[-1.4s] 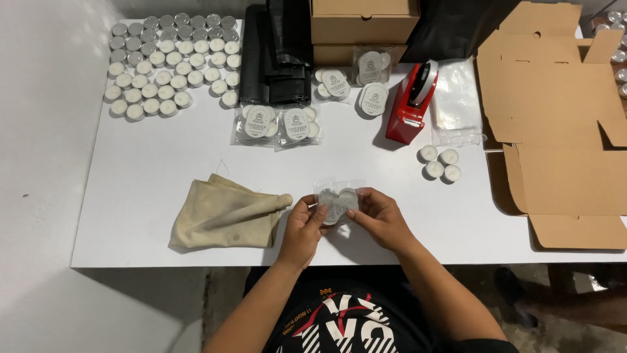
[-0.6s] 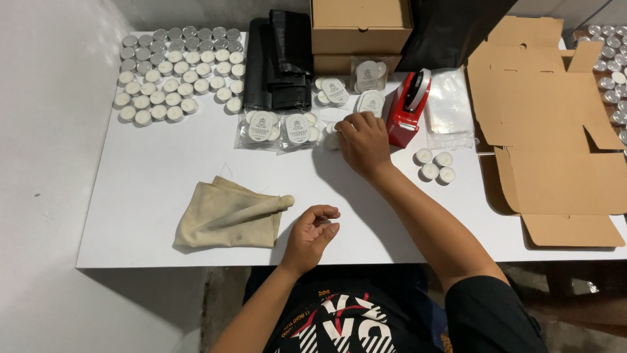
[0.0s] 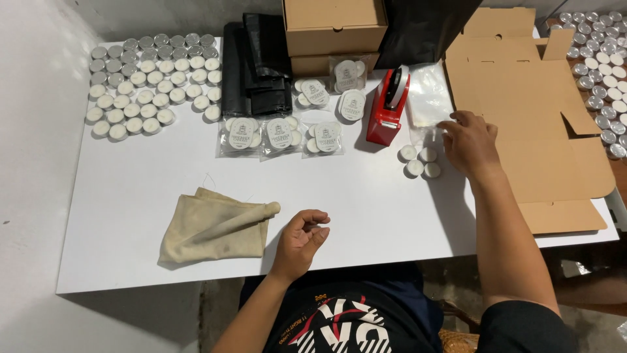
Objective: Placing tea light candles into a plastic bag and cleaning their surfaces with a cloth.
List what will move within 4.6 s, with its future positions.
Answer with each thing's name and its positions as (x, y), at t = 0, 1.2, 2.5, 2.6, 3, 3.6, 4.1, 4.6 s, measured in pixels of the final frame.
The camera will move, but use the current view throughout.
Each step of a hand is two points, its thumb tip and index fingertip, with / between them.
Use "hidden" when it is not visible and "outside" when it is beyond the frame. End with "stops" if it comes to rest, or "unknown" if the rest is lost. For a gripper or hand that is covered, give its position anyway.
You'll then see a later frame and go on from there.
right hand: (447, 138)/(441, 130) (432, 134)/(430, 123) (442, 125)/(434, 129) (441, 124)/(432, 130) (446, 128)/(435, 127) (447, 127)/(436, 120) (439, 122)/(436, 125) (440, 123)/(440, 122)

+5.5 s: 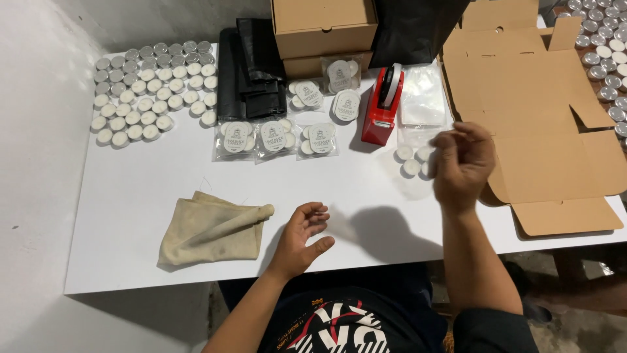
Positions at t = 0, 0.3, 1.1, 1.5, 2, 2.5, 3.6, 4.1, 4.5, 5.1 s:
clear plastic bag: (411, 169) (346, 197) (301, 204) (310, 225) (313, 205) (328, 195) (311, 186) (310, 187) (312, 186) (318, 188)
white tea light candle: (411, 168) (411, 168) (411, 168) (411, 168) (411, 168) (411, 168) (411, 168) (411, 168) (412, 168) (401, 177)
left hand: (334, 238)/(322, 207) (345, 218)/(341, 199) (314, 216)/(321, 212) (305, 234)/(316, 231) (312, 207)/(296, 200) (322, 195)/(317, 202) (312, 198)/(319, 203) (327, 208)/(327, 210) (327, 207)/(324, 204) (329, 210)/(327, 205)
right hand: (444, 137)/(454, 128) (359, 174)/(362, 158) (334, 198)/(343, 158) (333, 212)/(321, 191) (333, 198)/(343, 198) (324, 205)/(335, 213) (331, 207)/(332, 210) (335, 214)/(341, 206) (408, 182)/(408, 168) (402, 188)/(399, 178)

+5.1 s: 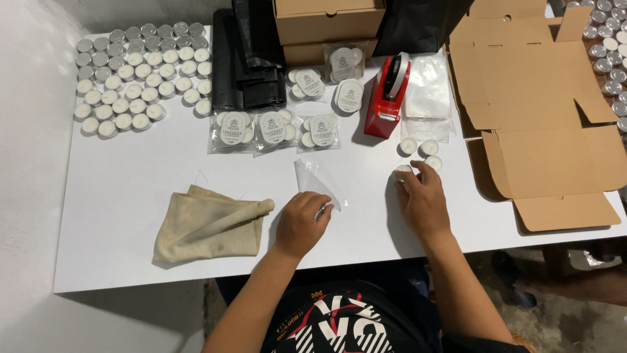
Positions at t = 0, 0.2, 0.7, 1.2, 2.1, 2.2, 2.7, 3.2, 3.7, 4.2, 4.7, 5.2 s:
clear plastic bag: (318, 183) (318, 183) (313, 182) (311, 183) (306, 178) stops
white tea light candle: (404, 173) (364, 203) (339, 203) (337, 198) (299, 164) stops
white tea light candle: (433, 163) (433, 163) (433, 163) (433, 163) (432, 169) (429, 172) (421, 169) (375, 182) (327, 197) (307, 182) stops
white tea light candle: (429, 147) (429, 147) (429, 147) (429, 147) (429, 147) (429, 147) (429, 147) (429, 147) (429, 147) (429, 147) (427, 156) (348, 204)
right hand: (403, 183)/(401, 173) (366, 213)/(365, 195) (342, 214)/(344, 206) (343, 215)/(344, 202) (429, 187)/(433, 179) (421, 189)/(431, 182) (419, 178)/(434, 166) (357, 211)/(349, 205) (338, 215)/(334, 206) (380, 194)/(380, 172) (432, 169)/(440, 152) (348, 216)/(353, 201)

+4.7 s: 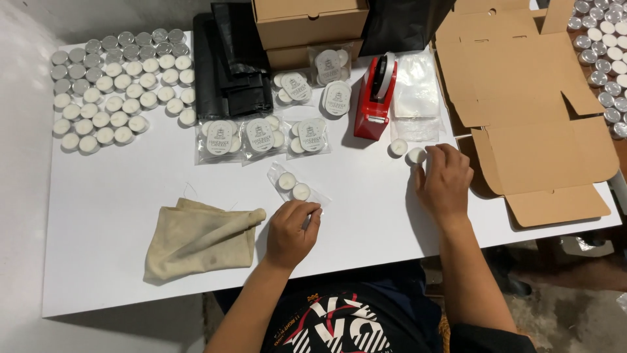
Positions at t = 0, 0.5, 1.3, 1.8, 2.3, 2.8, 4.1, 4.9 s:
clear plastic bag: (296, 187) (294, 188) (292, 190) (293, 188) (292, 189) (292, 186) (313, 197) (318, 198)
white tea light candle: (286, 181) (286, 181) (286, 181) (286, 181) (286, 181) (286, 181) (286, 197) (281, 199)
white tea light candle: (301, 192) (301, 192) (301, 192) (301, 192) (301, 192) (301, 192) (304, 204) (310, 208)
white tea light candle: (416, 156) (338, 210) (307, 198) (307, 198) (307, 198) (307, 198) (320, 201) (319, 191)
white tea light candle: (398, 147) (398, 147) (398, 147) (395, 147) (323, 213) hidden (323, 211) (329, 199)
left hand: (318, 208)/(319, 208) (316, 207)/(316, 207) (316, 210)/(317, 209) (312, 205)/(314, 206) (314, 206)/(313, 207) (316, 207)/(315, 208) (307, 216)/(291, 207) (306, 202)/(301, 188)
right hand: (422, 168)/(429, 151) (339, 220)/(343, 205) (336, 210)/(328, 211) (392, 172)/(391, 154) (327, 224)/(324, 212) (317, 225)/(315, 218) (347, 195)/(341, 193) (346, 176)/(333, 166)

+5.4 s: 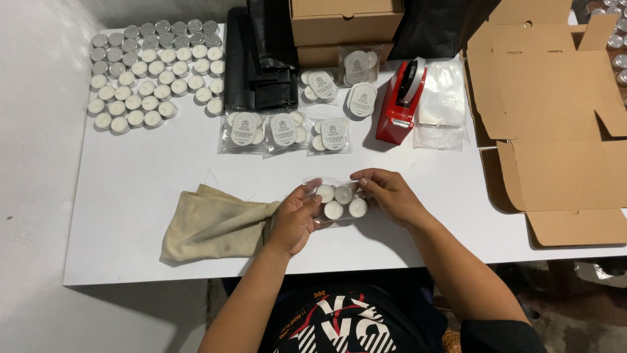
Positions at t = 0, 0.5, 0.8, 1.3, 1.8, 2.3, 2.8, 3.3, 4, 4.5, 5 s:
clear plastic bag: (340, 200) (340, 196) (339, 196) (338, 208) (345, 208) (333, 196) (331, 194) (333, 199) (337, 204) (331, 201) (316, 200)
white tea light candle: (324, 193) (322, 195) (322, 199) (323, 207) (332, 207) (319, 198) (316, 198) (319, 199) (325, 196) (327, 195) (319, 188)
white tea light candle: (333, 210) (339, 205) (338, 208) (340, 219) (349, 218) (334, 209) (332, 209) (331, 216) (326, 215) (314, 207) (307, 199)
white tea light candle: (343, 194) (340, 187) (339, 188) (340, 200) (350, 198) (338, 189) (333, 187) (337, 189) (344, 195) (345, 206) (328, 203)
white tea light candle: (358, 207) (358, 196) (354, 197) (360, 203) (366, 208) (355, 199) (348, 199) (349, 205) (345, 213) (333, 212) (321, 211)
left hand: (320, 195)/(321, 181) (310, 189)/(323, 179) (304, 190)/(320, 178) (331, 208)/(331, 184) (322, 198)/(332, 187) (328, 203)/(329, 195) (327, 204)/(325, 194) (323, 200)/(330, 190) (317, 197)/(321, 186) (362, 253)/(347, 210) (330, 226)/(331, 213)
right hand: (360, 180)/(351, 176) (365, 181)/(358, 178) (364, 180)/(357, 174) (349, 194)/(347, 184) (361, 180)/(355, 179) (357, 185)/(354, 170) (358, 192)/(356, 172) (353, 198)/(353, 181) (361, 195)/(362, 193) (354, 219)/(356, 198) (349, 161)/(344, 145)

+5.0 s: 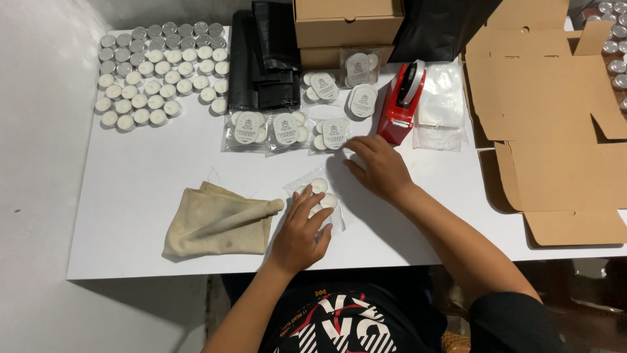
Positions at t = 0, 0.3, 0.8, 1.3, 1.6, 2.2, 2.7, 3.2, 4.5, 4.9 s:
white tea light candle: (308, 197) (304, 193) (304, 193) (304, 193) (304, 193) (304, 193) (295, 192) (306, 190) stops
white tea light candle: (329, 201) (329, 201) (329, 201) (329, 201) (329, 201) (329, 201) (321, 191) hidden hidden hidden
oval printed label card: (363, 100) (363, 100) (362, 98) (358, 107) (337, 133) (331, 226) (319, 207) (316, 197) (328, 197) (325, 193)
left hand: (330, 224)/(331, 211) (330, 226)/(326, 216) (332, 226)/(327, 217) (332, 225)/(326, 218) (326, 226)/(324, 228) (329, 224)/(325, 228) (330, 223)/(327, 225) (336, 230)/(330, 232) (326, 226)/(324, 208) (341, 234)/(332, 204)
right hand: (349, 161)/(345, 145) (342, 150)/(336, 137) (364, 129)/(362, 104) (365, 133)/(358, 122) (362, 137)/(356, 130) (335, 239)/(341, 246) (335, 224)/(334, 222) (335, 211)/(336, 209) (335, 222)/(335, 187) (339, 225)/(334, 192)

